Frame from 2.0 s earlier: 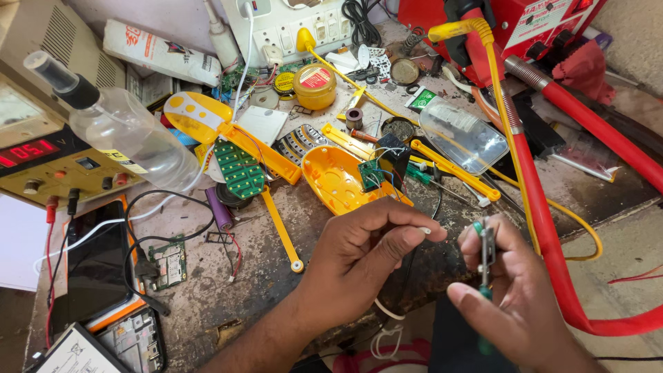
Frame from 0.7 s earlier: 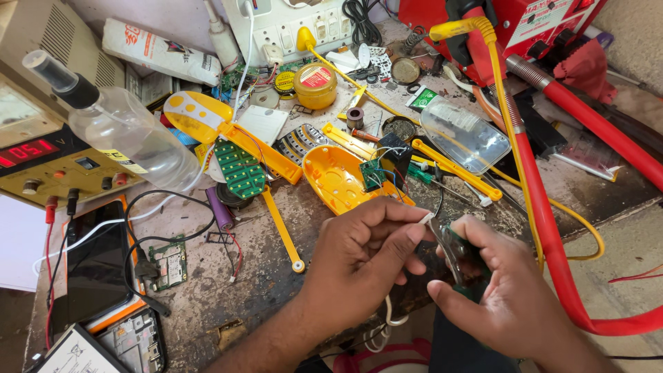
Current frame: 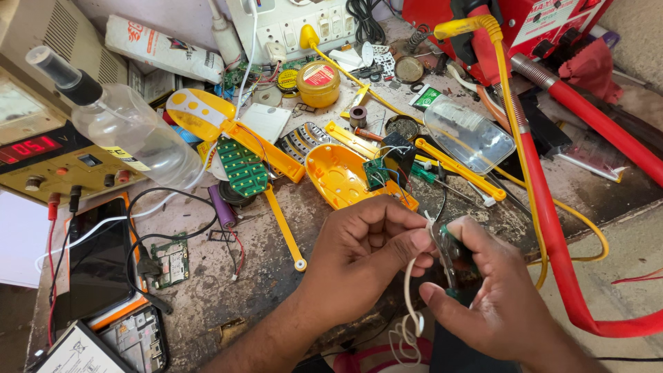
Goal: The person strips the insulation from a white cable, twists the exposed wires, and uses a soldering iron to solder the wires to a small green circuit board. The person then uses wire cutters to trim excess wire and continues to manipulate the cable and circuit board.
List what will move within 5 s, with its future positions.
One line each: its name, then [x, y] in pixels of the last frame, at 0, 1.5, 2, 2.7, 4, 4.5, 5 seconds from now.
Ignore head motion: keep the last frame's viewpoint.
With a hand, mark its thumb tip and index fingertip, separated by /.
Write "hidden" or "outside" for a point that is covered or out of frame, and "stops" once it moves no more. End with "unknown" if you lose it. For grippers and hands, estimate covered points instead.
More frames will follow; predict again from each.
white cable: [408, 290] [381, 295] [391, 292] [379, 295] [293, 260] [294, 255] [235, 242]
green-handled wire cutters: [448, 259] [630, 73] [573, 75] [566, 98] stops
short white cable offcut: hidden [427, 216] [427, 216] [427, 216] [449, 232] [420, 247] [420, 247]
left hand: [418, 237]/[422, 231] [404, 224]/[408, 211] [402, 221]/[408, 203] [401, 228]/[410, 219] [248, 150]/[259, 142] [261, 143]/[269, 139] [128, 93]/[155, 84]
right hand: [426, 286]/[434, 255] [643, 77]/[635, 71] [582, 97]/[601, 101] [578, 92]/[598, 97] [455, 236]/[461, 227] [594, 301]/outside [512, 305]/outside

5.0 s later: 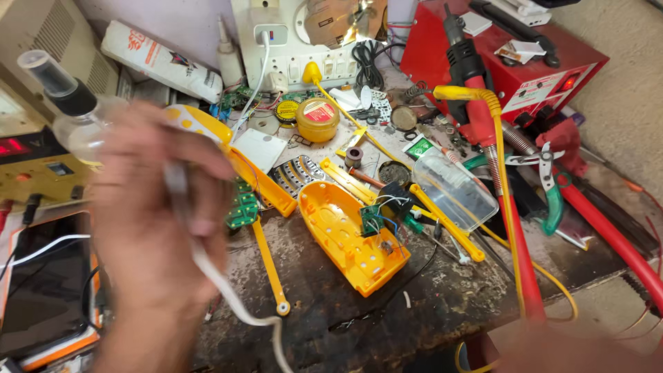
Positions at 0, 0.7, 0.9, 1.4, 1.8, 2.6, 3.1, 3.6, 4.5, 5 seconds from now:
white cable: [223, 285] [283, 274] [278, 279] [271, 293] [282, 293] [249, 283] [244, 280] [243, 278] [255, 288] [271, 303]
yellow lamp base with circuit board: [352, 238] [325, 235] stops
black battery block: [395, 203] [362, 213] stops
clear plastic tray: [455, 190] [455, 190] [455, 190] [465, 184] [462, 200] [456, 235] stops
thick yellow plastic arm: [446, 222] [446, 222] [446, 222] [446, 222] [437, 211] [446, 226] stops
left hand: [131, 112]/[163, 107] [177, 91]/[190, 100] [215, 136]/[225, 139] [234, 143]/[256, 154] [254, 149]/[276, 146] [164, 122]/[196, 137] [162, 124]/[190, 135] [184, 127]/[205, 116] [230, 139]/[236, 143] [263, 155]/[268, 153]
right hand: outside/[657, 246] [343, 309]/[378, 206] [417, 222]/[421, 197] [461, 184]/[468, 171] [452, 214]/[453, 197] [364, 156]/[354, 151] [312, 159]/[314, 154] [353, 184]/[340, 159] [371, 170]/[364, 163] [386, 194]/[381, 191]

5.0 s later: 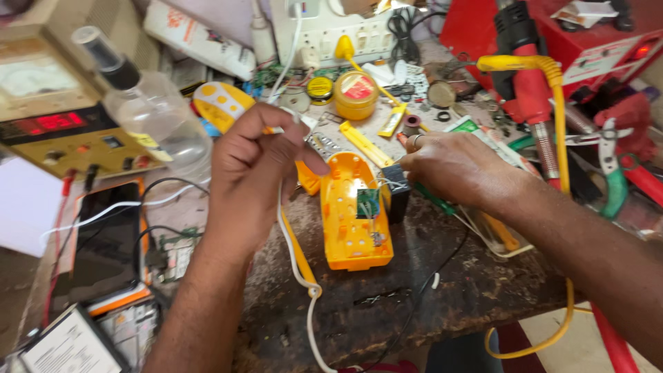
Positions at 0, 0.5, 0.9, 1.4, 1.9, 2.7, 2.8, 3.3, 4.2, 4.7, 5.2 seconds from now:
white cable: [297, 275] [152, 288] [192, 270] [240, 259] [259, 259] [266, 258] [261, 259] [268, 262] [293, 267] [351, 273] [385, 272]
round yellow jar with red label: [355, 95] [355, 95] [355, 95] [350, 98] [377, 126] stops
orange and white toothbrush: [515, 155] hidden hidden hidden hidden hidden hidden hidden [483, 101] hidden hidden
left hand: [293, 131]/[297, 129] outside/[37, 125] [133, 108]/[164, 120] [224, 111]/[239, 117] [249, 116]/[261, 117] [266, 128]/[273, 125] [258, 122]/[269, 121] [268, 124]/[281, 124] [304, 139]/[316, 133] [376, 184]/[379, 177] [370, 182]/[370, 175]
right hand: [418, 175]/[412, 172] [408, 164]/[398, 161] [410, 165]/[392, 162] [341, 119]/[332, 78] [405, 63]/[397, 55] [389, 85]/[376, 69] [404, 61]/[391, 45] [486, 154]/[500, 142] [469, 142]/[471, 135] [481, 129]/[487, 120] [463, 124]/[461, 109]

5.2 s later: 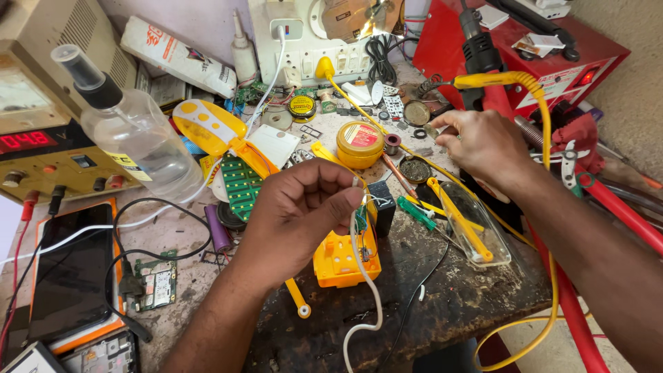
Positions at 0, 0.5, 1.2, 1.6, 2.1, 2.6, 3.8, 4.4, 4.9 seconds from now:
white cable: [373, 287] [382, 285] [386, 286] [408, 287] [402, 294] [413, 287] [411, 289] [413, 288] [407, 294]
small razor blade piece: [432, 132] [433, 129] [419, 147] [430, 201] [393, 206] [387, 214] [375, 216] [377, 215] [377, 220]
left hand: [355, 197]/[355, 191] [360, 197]/[359, 189] [366, 193]/[369, 177] [378, 209]/[378, 198] [375, 214]/[379, 201] [374, 225]/[373, 213] [367, 227]/[360, 221] stops
right hand: [436, 140]/[434, 127] [445, 156]/[441, 150] [431, 151]/[444, 143] [447, 195]/[452, 177] [404, 219]/[410, 199] [402, 224]/[409, 205] [388, 236]/[392, 215] [387, 233]/[392, 211] [391, 241]/[394, 219]

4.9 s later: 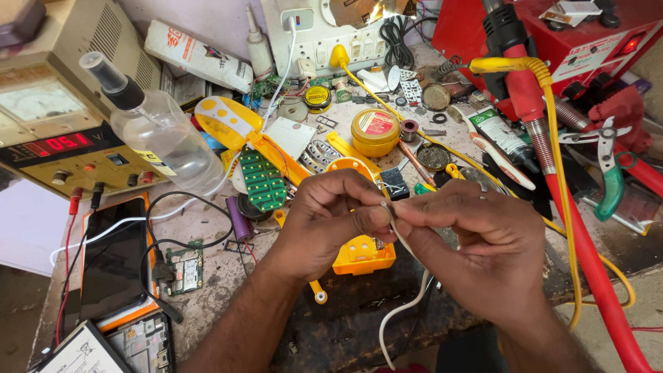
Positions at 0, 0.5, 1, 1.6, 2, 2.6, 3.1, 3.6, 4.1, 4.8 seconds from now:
small razor blade piece: [392, 208] [393, 204] [392, 201] [388, 200] [391, 205] [398, 202] [390, 198] [385, 200] [383, 202] [381, 195]
left hand: [380, 216]/[377, 208] [381, 211]/[379, 203] [383, 208]/[379, 205] [378, 211]/[379, 202] [379, 211]/[378, 202] [375, 204]/[374, 196] [380, 206]/[377, 198] [374, 208]/[371, 199] [372, 206]/[372, 199] [371, 201]/[370, 190]
right hand: [407, 229]/[409, 207] [405, 224]/[410, 200] [404, 219]/[407, 196] [406, 219]/[404, 196] [405, 225]/[407, 202] [409, 216]/[412, 197] [404, 213]/[408, 192] [400, 218]/[400, 195] [397, 226]/[397, 204] [400, 224]/[397, 204]

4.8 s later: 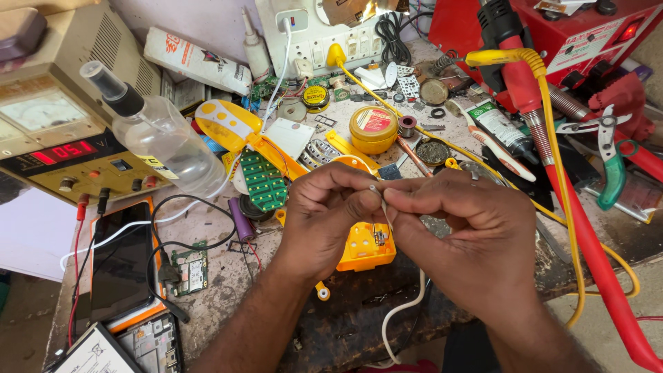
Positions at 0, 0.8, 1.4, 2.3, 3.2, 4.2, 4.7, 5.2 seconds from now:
white cable: [422, 280] [419, 270] [422, 267] [420, 278] [418, 283] [441, 289] [435, 301] [432, 303]
left hand: [371, 197]/[369, 186] [361, 187]/[360, 180] [364, 191]/[366, 180] [362, 193]/[359, 182] [364, 191]/[362, 181] [414, 221]/[401, 179] [417, 232]/[397, 199] [420, 239]/[394, 213]
right hand: [400, 219]/[396, 200] [404, 204]/[407, 193] [390, 197]/[390, 179] [393, 211]/[390, 197] [390, 211]/[387, 199] [437, 212]/[432, 197] [442, 229]/[439, 212] [447, 235]/[437, 224]

